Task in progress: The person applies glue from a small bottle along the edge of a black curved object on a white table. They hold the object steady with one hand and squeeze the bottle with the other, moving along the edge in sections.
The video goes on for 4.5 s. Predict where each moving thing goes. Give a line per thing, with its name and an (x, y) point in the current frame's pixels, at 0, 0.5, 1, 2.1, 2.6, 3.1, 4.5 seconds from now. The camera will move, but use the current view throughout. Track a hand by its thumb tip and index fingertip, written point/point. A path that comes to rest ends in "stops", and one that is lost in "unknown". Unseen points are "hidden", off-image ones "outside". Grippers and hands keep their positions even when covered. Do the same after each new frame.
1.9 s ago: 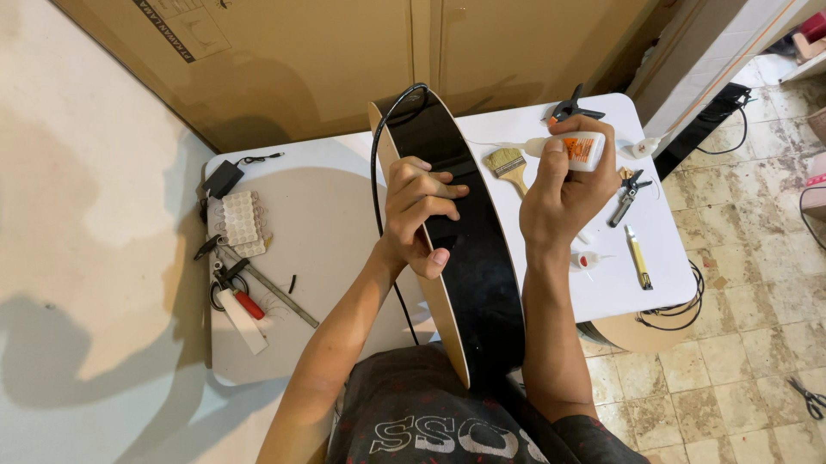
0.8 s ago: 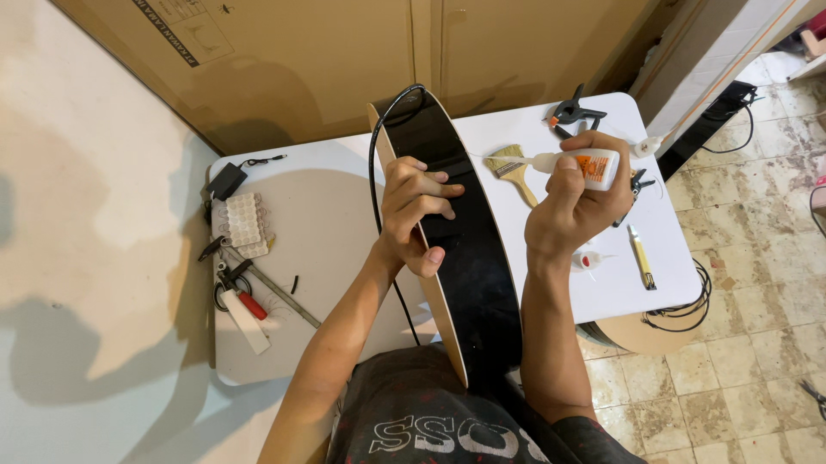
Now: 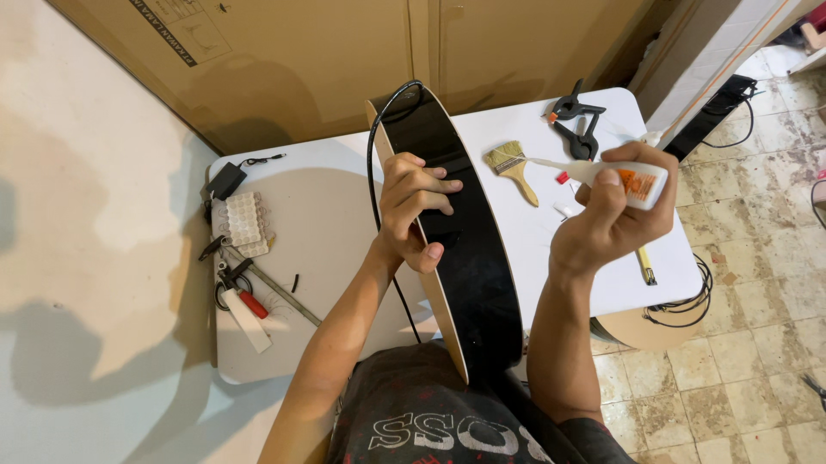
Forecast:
small white glue bottle with orange label: (625, 182) (580, 236) (571, 230) (574, 226) (578, 232) (578, 227) (573, 220)
right hand: (604, 173)/(603, 164) (571, 223)/(574, 215) (559, 219)/(564, 211) (562, 217)/(569, 208) (563, 219)/(570, 210) (562, 213)/(567, 205) (561, 209)/(567, 199)

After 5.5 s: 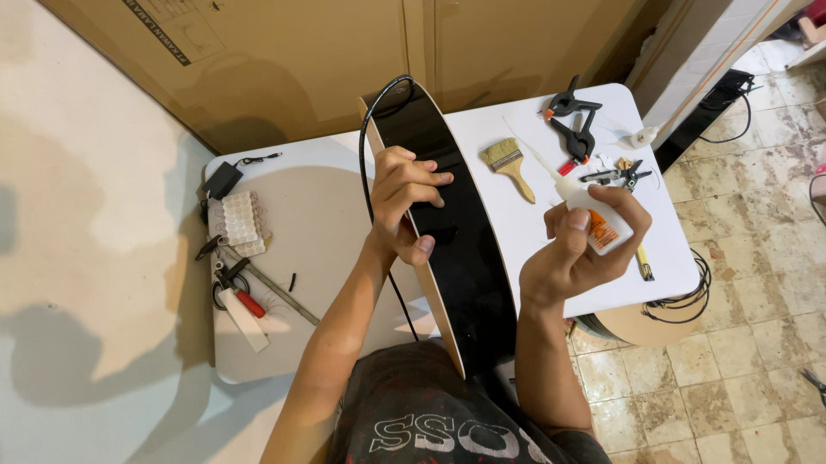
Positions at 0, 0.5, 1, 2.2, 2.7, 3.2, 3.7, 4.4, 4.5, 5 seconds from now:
small white glue bottle with orange label: (596, 217) (572, 304) (550, 312) (640, 217) (624, 156) (550, 108) (540, 111) (543, 115) (546, 117) (552, 131)
left hand: (434, 244)/(439, 211) (430, 274)/(444, 210) (461, 340)/(446, 259) (416, 238)/(430, 176) (413, 238)/(429, 180) (401, 229)/(424, 179) (397, 224)/(421, 179) (404, 228)/(425, 183) stops
right hand: (584, 209)/(598, 188) (556, 304)/(558, 298) (537, 316)/(543, 311) (673, 231)/(655, 198) (622, 155)/(611, 152) (542, 99)/(530, 99) (534, 104)/(523, 104) (536, 116)/(527, 102) (540, 116)/(531, 103) (545, 127)/(533, 118)

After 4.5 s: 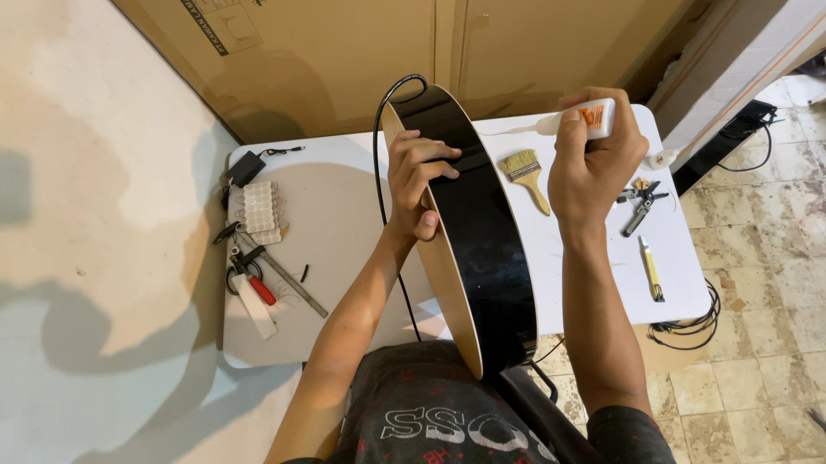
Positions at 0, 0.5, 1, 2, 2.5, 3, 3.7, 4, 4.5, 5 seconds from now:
small white glue bottle with orange label: (581, 120) (586, 134) (594, 150) (599, 159) (595, 171) (601, 189) (611, 206) (618, 214) (638, 228) (663, 246)
left hand: (433, 219)/(456, 178) (430, 221)/(455, 179) (432, 218)/(454, 177) (433, 215)/(453, 176) (431, 215)/(452, 174) (430, 213)/(452, 171) (430, 212)/(452, 170) (429, 213)/(451, 169) (429, 212)/(451, 168) (464, 254)/(478, 221)
right hand: (575, 119)/(567, 105) (580, 129)/(568, 120) (585, 145)/(575, 137) (593, 149)/(583, 138) (591, 171)/(582, 155) (593, 192)/(584, 178) (603, 205)/(594, 191) (604, 212)/(596, 198) (627, 221)/(617, 210) (661, 239)/(646, 230)

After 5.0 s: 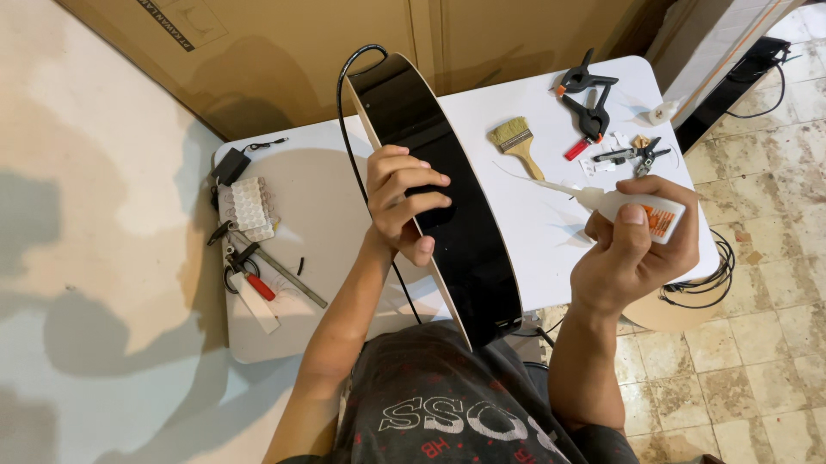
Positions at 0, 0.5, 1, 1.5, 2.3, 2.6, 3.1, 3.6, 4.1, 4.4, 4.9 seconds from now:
small white glue bottle with orange label: (639, 213) (609, 197) (583, 177) (575, 166) (576, 166) (577, 174) (601, 207) (591, 196) (591, 204) (595, 215) (619, 242)
left hand: (428, 240)/(445, 202) (412, 204)/(435, 182) (420, 218)/(442, 193) (421, 217)/(441, 192) (419, 219)/(441, 192) (421, 218)/(441, 192) (420, 217)/(440, 191) stops
right hand: (635, 205)/(621, 196) (604, 190)/(593, 182) (580, 170)/(572, 156) (568, 159)/(563, 144) (572, 160)/(564, 145) (571, 165)/(564, 154) (593, 199)/(589, 184) (586, 186)/(579, 173) (587, 196)/(580, 185) (591, 207)/(582, 196) (614, 234)/(605, 220)

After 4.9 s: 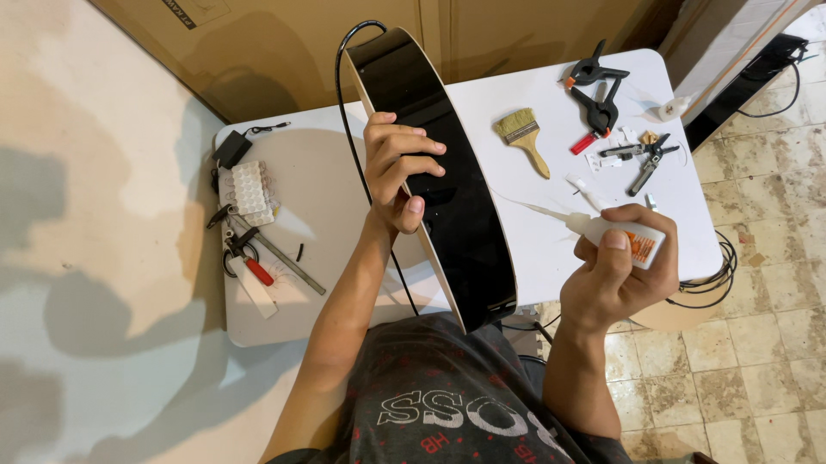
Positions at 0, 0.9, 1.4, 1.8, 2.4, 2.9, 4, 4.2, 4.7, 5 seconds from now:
round wooden housing with glossy black rim and cord: (441, 178) (440, 177) (441, 177) (438, 176) (443, 194) stops
small white glue bottle with orange label: (622, 238) (611, 228) (621, 266) (541, 284) (563, 273) (645, 227) (608, 174) (602, 166) (596, 162) (598, 161)
left hand: (419, 201)/(441, 174) (420, 201)/(439, 175) (412, 188)/(436, 162) (453, 289)/(427, 212) (444, 247)/(416, 176) (443, 238)/(427, 188) (431, 253)/(430, 203) stops
right hand: (617, 230)/(609, 216) (607, 220)/(601, 209) (613, 277)/(620, 263) (541, 299)/(544, 283) (561, 287)/(563, 263) (677, 256)/(637, 229) (609, 165)/(603, 155) (601, 157)/(597, 149) (593, 155)/(584, 145) (594, 154)/(585, 146)

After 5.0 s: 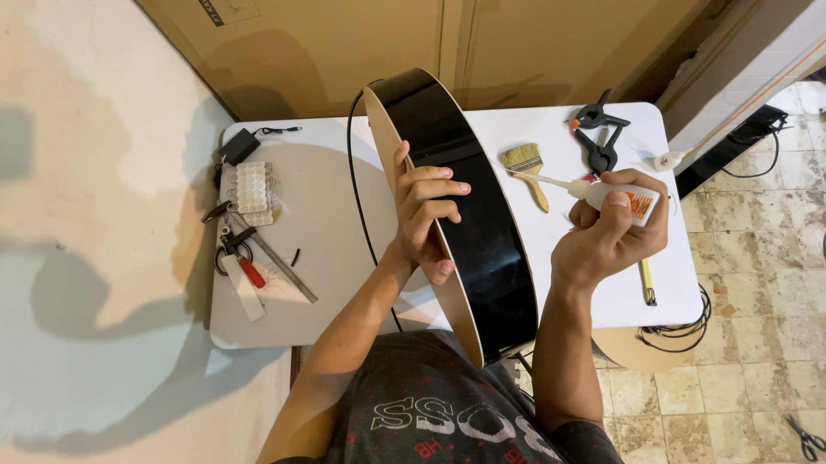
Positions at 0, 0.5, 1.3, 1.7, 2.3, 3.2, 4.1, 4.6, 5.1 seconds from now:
small white glue bottle with orange label: (621, 201) (617, 196) (600, 173) (637, 222) (611, 214) (607, 204) (620, 233) (618, 232) (624, 241)
left hand: (457, 271)/(454, 224) (457, 272)/(454, 225) (454, 269)/(453, 224) (445, 254)/(451, 213) (448, 261)/(448, 215) (448, 260)/(448, 216) (443, 248)/(446, 208) stops
right hand: (618, 194)/(610, 186) (617, 190)/(607, 181) (600, 163)/(587, 155) (635, 213)/(624, 204) (610, 207)/(608, 192) (605, 195)/(598, 180) (624, 226)/(609, 215) (621, 224)/(607, 213) (627, 233)/(612, 223)

